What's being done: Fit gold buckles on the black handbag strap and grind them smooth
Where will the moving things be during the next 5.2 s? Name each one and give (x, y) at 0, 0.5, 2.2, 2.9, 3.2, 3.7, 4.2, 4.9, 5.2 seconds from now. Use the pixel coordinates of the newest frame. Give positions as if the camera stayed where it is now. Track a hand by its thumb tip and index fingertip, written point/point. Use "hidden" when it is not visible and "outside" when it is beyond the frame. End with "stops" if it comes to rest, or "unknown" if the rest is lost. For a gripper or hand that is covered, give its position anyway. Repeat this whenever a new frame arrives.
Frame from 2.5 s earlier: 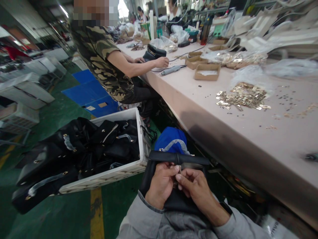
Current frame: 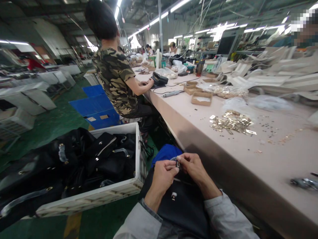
black handbag: (178, 202) (177, 200) (177, 185) (177, 177) (177, 174) (177, 169) (173, 186) (171, 181) (171, 183)
gold buckle: (177, 164) (177, 166) hidden hidden hidden (171, 155) (171, 156) hidden hidden
gold buckle plate: hidden hidden hidden hidden hidden hidden (186, 142) (172, 154) (173, 155)
left hand: (180, 170)/(180, 165) (179, 171)/(181, 168) (179, 169)/(175, 170) unknown
right hand: (177, 156)/(178, 163) (176, 158)/(178, 165) (176, 164)/(178, 167) (215, 125)/(214, 124) (216, 127)/(212, 127) (217, 127)/(214, 125) (187, 139)/(187, 138) (172, 147)/(172, 150) (172, 149)/(172, 151)

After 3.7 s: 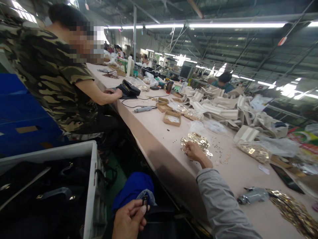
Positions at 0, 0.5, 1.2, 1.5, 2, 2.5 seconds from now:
black handbag: (154, 224) outside outside outside outside outside
gold buckle plate: hidden (164, 182) (147, 200) (148, 202) (148, 200) (148, 199)
left hand: (148, 205)/(147, 206) (148, 202)/(150, 202) (148, 206)/(155, 201) (148, 208)/(155, 199) (149, 205)/(154, 202) (148, 205)/(153, 206)
right hand: (188, 152)/(186, 150) (166, 179)/(165, 175) (148, 192)/(147, 195) (148, 194)/(147, 195) (149, 194)/(147, 195) (150, 199)/(146, 200)

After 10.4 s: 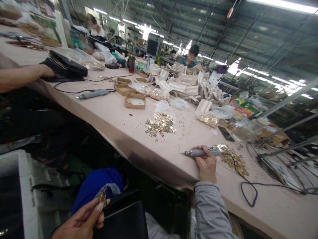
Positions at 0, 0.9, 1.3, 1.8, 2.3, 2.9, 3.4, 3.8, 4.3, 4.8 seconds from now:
gold buckle plate: hidden hidden (115, 202) (118, 205) (116, 207) (115, 207) (113, 207) stops
gray electric rotary tool: (203, 152) (204, 153) (172, 166) (155, 174) (153, 173) (152, 174) stops
right hand: (203, 148)/(207, 148) (202, 148)/(205, 149) (170, 162)/(173, 156) (151, 172)/(155, 164) (148, 172)/(153, 163) (147, 172)/(152, 164) (146, 173)/(152, 165) stops

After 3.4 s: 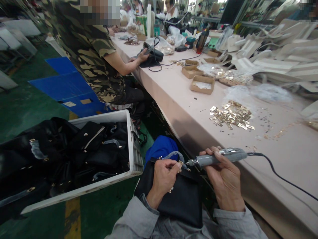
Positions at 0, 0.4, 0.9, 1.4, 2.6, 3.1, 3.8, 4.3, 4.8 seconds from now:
gray electric rotary tool: (220, 157) (220, 158) (220, 158) (220, 158) (228, 165) (231, 167) (230, 167) (230, 168) (254, 182)
right hand: (215, 153)/(220, 149) (215, 154)/(220, 150) (214, 153)/(220, 149) (214, 154)/(220, 150) (215, 162)/(224, 156) (217, 163)/(225, 157) (213, 163)/(222, 157) (210, 165)/(222, 158) (222, 175)/(237, 166)

